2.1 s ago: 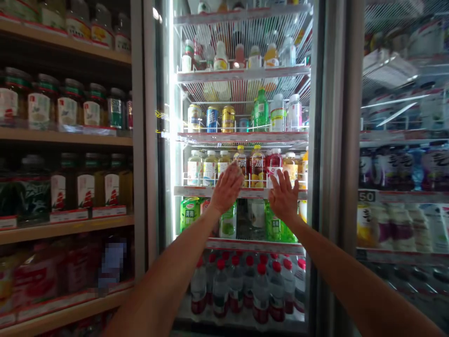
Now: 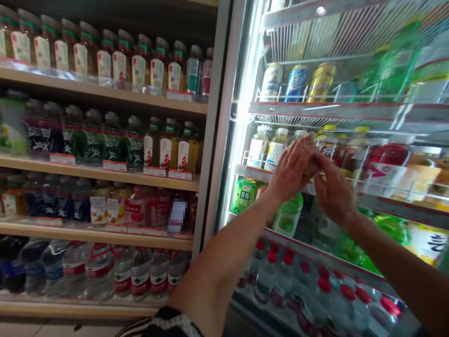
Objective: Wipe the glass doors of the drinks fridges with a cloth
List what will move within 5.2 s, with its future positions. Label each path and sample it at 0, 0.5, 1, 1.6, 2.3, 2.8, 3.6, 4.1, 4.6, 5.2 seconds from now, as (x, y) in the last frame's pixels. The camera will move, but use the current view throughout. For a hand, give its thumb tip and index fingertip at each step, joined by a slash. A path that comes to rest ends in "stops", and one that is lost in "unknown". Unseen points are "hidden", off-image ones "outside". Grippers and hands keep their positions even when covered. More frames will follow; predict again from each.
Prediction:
crumpled pale wiping cloth: (309, 153) (293, 147) (391, 113) (382, 134) outside outside outside (404, 43) (374, 78) (340, 133)
left hand: (316, 172)/(309, 150) (271, 178)/(268, 157) (269, 176)/(268, 155) (278, 146)/(269, 130) (279, 150)/(270, 131) (279, 152)/(270, 135) (277, 153)/(270, 135) (276, 153)/(272, 132) (274, 153)/(273, 132) unknown
right hand: (317, 180)/(320, 155) (292, 158)/(287, 146) (347, 135)/(362, 116) (383, 157)/(372, 143) outside (442, 106)/(448, 79) (399, 99)/(405, 71) (367, 96)/(361, 67) (361, 113)/(353, 89) (362, 145)/(345, 128)

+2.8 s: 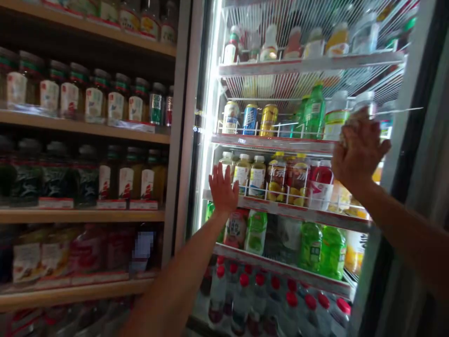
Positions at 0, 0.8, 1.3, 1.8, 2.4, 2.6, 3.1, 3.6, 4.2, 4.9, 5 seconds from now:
crumpled pale wiping cloth: (356, 127) (336, 115) (307, 107) (295, 126) (281, 165) (372, 104) (318, 104) (313, 105) (326, 147) (364, 170) (381, 163)
right hand: (337, 149)/(337, 131) (313, 142)/(313, 123) (294, 139)/(286, 119) (292, 150)/(284, 133) (297, 174)/(283, 162) (343, 132)/(342, 109) (305, 131)/(297, 113) (298, 133)/(289, 115) (327, 165)/(317, 149) (357, 197)/(344, 182) (363, 190)/(356, 171)

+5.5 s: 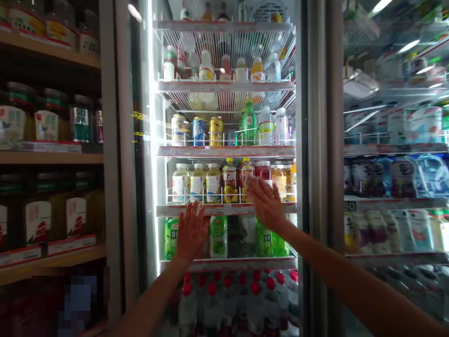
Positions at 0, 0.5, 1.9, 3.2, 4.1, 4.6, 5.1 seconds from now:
crumpled pale wiping cloth: (252, 187) (232, 210) (190, 235) (191, 264) (232, 249) (251, 222) (296, 203)
left hand: (206, 222)/(205, 206) (205, 224)/(204, 208) (167, 238)/(167, 221) (156, 278)/(165, 252) (209, 269)/(216, 247) (224, 262)/(229, 242) (235, 257)/(241, 238)
right hand: (255, 206)/(245, 195) (241, 218)/(230, 210) (196, 242)/(181, 236) (200, 269)/(183, 265) (240, 259)/(226, 252) (257, 241)/(246, 231) (288, 226)/(288, 210)

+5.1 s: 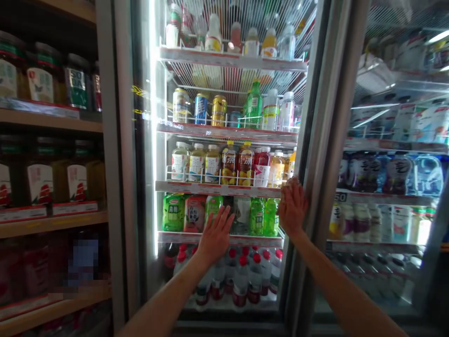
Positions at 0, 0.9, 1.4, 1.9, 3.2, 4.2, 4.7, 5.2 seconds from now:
crumpled pale wiping cloth: (290, 188) (256, 166) (225, 168) (193, 187) (199, 151) (200, 146) (208, 128) (202, 119)
left hand: (227, 232)/(234, 216) (198, 206)/(200, 191) (190, 207)/(193, 192) (187, 208)/(190, 192) (202, 164)/(205, 150) (207, 158)/(208, 143) (219, 144)/(221, 129) (214, 136)/(215, 119)
right hand: (279, 209)/(281, 194) (247, 189)/(243, 174) (226, 185)/(218, 172) (206, 191)/(195, 181) (260, 160)/(261, 147) (262, 161)/(265, 146) stops

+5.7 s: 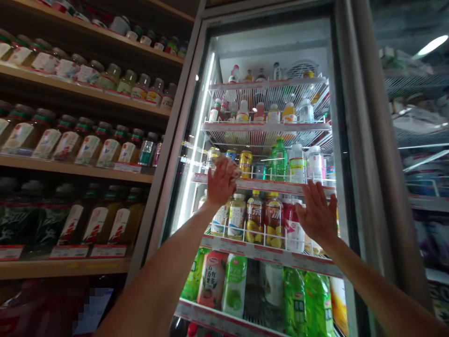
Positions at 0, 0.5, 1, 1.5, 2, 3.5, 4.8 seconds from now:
crumpled pale wiping cloth: (229, 168) (231, 166) (226, 162) (266, 164) (249, 160) (271, 173) (221, 176)
left hand: (236, 181)/(237, 168) (240, 180)/(242, 166) (239, 178)/(242, 164) (266, 177)/(271, 164) (253, 174)/(256, 160) (278, 184)/(278, 171) (239, 187)/(238, 175)
right hand: (297, 202)/(302, 184) (298, 204)/(303, 184) (297, 204)/(304, 184) (297, 204)/(303, 184) (297, 203)/(304, 184) (300, 204)/(303, 186) (314, 190)/(322, 174)

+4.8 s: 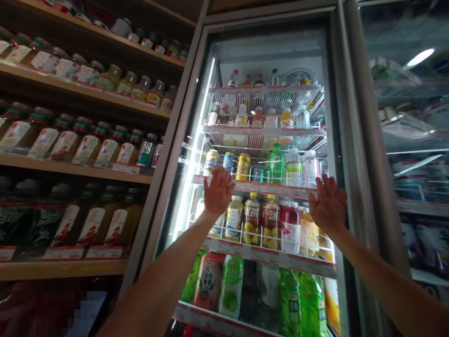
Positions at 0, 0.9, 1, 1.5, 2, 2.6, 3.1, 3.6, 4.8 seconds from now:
crumpled pale wiping cloth: (220, 179) (214, 190) (186, 192) (181, 200) (190, 206) (206, 205) (249, 177) (254, 146) (263, 91)
left hand: (238, 190)/(237, 177) (223, 202)/(224, 189) (205, 196)/(203, 184) (200, 205)/(198, 193) (205, 217)/(206, 202) (219, 218)/(218, 203) (256, 190)/(257, 177) (270, 155)/(269, 145) (271, 99)/(271, 93)
right hand: (310, 193)/(318, 178) (276, 204)/(278, 186) (276, 204)/(279, 186) (277, 205)/(280, 186) (279, 207)/(281, 189) (280, 209)/(280, 191) (309, 174)/(313, 160) (328, 150)/(332, 137) (315, 93)/(318, 87)

